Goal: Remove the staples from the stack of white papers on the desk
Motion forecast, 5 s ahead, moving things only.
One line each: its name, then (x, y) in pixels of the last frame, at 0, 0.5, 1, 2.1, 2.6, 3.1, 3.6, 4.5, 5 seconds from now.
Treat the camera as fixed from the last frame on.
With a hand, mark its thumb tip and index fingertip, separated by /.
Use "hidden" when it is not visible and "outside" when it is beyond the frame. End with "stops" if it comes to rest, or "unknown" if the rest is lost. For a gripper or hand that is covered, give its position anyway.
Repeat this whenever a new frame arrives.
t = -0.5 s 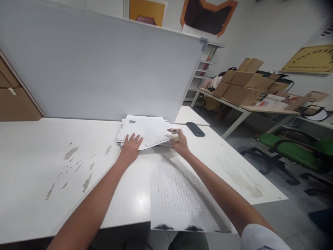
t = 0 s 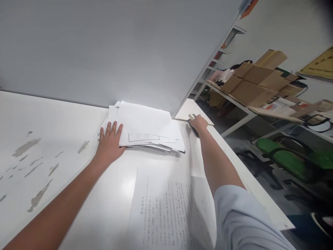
cream stapler: (191, 117) (192, 119) (180, 115) (173, 117) (174, 118) (303, 167) (265, 232) outside outside
white paper with dense printed text: (169, 212) (169, 212) (169, 212) (169, 212) (169, 212) (169, 212) (168, 207) (135, 248) outside
left hand: (125, 142)/(121, 124) (125, 142)/(122, 124) (122, 142)/(119, 124) (121, 142)/(119, 125) (122, 143)/(120, 125) (122, 146)/(123, 127) outside outside outside
right hand: (191, 121)/(197, 119) (192, 123)/(195, 121) (183, 121)/(184, 118) (174, 120)/(176, 118) (172, 122)/(176, 119) (266, 165)/(267, 164) unknown

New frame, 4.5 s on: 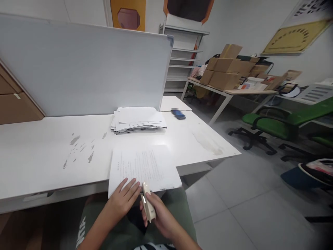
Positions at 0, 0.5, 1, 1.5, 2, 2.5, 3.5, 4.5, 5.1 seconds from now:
cream stapler: (148, 201) (151, 200) (167, 144) (140, 118) (140, 125) (143, 123) (139, 131) (139, 127) (129, 144)
white paper with dense printed text: (143, 169) (143, 171) (179, 135) (138, 95) (140, 113) stops
white paper with a printed rectangular border: hidden hidden hidden hidden hidden hidden hidden (104, 141) (101, 161)
left hand: (133, 196)/(141, 189) (123, 226)/(136, 213) (103, 225)/(108, 216) (99, 225)/(105, 218) unknown
right hand: (147, 191)/(141, 200) (151, 192)/(145, 203) (164, 147)/(160, 146) (137, 113)/(137, 119) (139, 121)/(137, 125) (140, 125)/(143, 125) (137, 135)/(137, 128) (139, 130)/(138, 122) (125, 139)/(122, 147)

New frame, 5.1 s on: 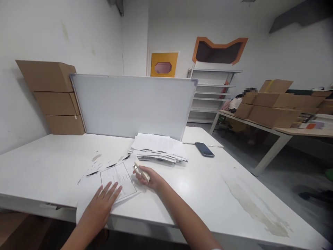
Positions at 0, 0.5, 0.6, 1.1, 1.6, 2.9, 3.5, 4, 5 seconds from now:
cream stapler: (142, 172) (134, 181) (135, 181) (138, 177) (137, 173) (140, 168) (166, 155) (168, 154) (161, 157)
white paper with a printed rectangular border: (112, 184) (117, 165) (119, 166) (124, 164) (129, 161) (140, 156) (159, 143) (158, 142) (164, 144)
left hand: (105, 201)/(120, 185) (115, 180)/(121, 168) (117, 180)/(124, 168) (122, 179)/(130, 169) (123, 178)/(132, 167) (128, 176)/(124, 160) (128, 175)/(123, 160) (128, 175)/(125, 162) (146, 149)/(146, 142)
right hand: (139, 166)/(135, 174) (127, 176)/(127, 185) (127, 175)/(128, 184) (132, 166)/(132, 174) (133, 166)/(132, 172) (137, 171)/(137, 165) (164, 147)/(163, 151) (167, 146)/(166, 149) (157, 158)/(160, 155)

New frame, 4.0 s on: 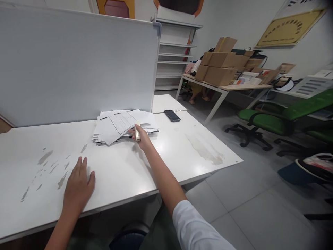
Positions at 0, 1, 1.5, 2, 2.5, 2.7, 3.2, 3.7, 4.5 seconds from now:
cream stapler: (137, 133) (130, 138) (127, 139) (128, 138) (127, 136) (127, 136) stops
white paper with a printed rectangular border: (123, 123) (132, 123) (128, 122) stops
stack of white papers: (125, 131) (125, 131) (117, 133) (118, 131) (119, 128) (120, 129) (122, 129) (125, 129) (126, 129)
left hand: (93, 171)/(85, 158) (111, 134)/(110, 125) (92, 138)/(96, 135) (105, 140)/(100, 136) (116, 144)/(113, 134) (119, 144)/(119, 134) (120, 140)/(119, 132) (119, 143)/(119, 138) (115, 138)/(118, 136)
right hand: (134, 125)/(134, 128) (126, 140)/(129, 136) (125, 143)/(126, 128) (126, 141)/(128, 126) (127, 140)/(125, 125) (127, 140)/(126, 125) (127, 140)/(126, 125) (129, 139)/(127, 125) (128, 139)/(129, 125)

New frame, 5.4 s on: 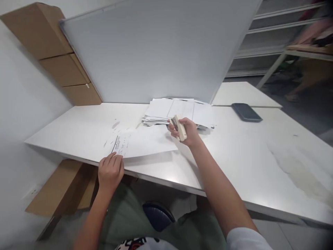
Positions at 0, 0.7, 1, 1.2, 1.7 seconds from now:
cream stapler: (179, 128) (164, 150) (163, 164) (163, 165) (161, 162)
white paper with a small printed header: (143, 142) (110, 159) (115, 160) (115, 162) (125, 155)
left hand: (119, 161)/(124, 158) (138, 177)/(137, 162) (135, 179)/(139, 172) (136, 177)/(140, 170) (145, 178)/(152, 174)
right hand: (178, 118)/(171, 122) (154, 138)/(157, 146) (149, 156)/(154, 167) (149, 158)/(154, 171) (147, 155)/(159, 169)

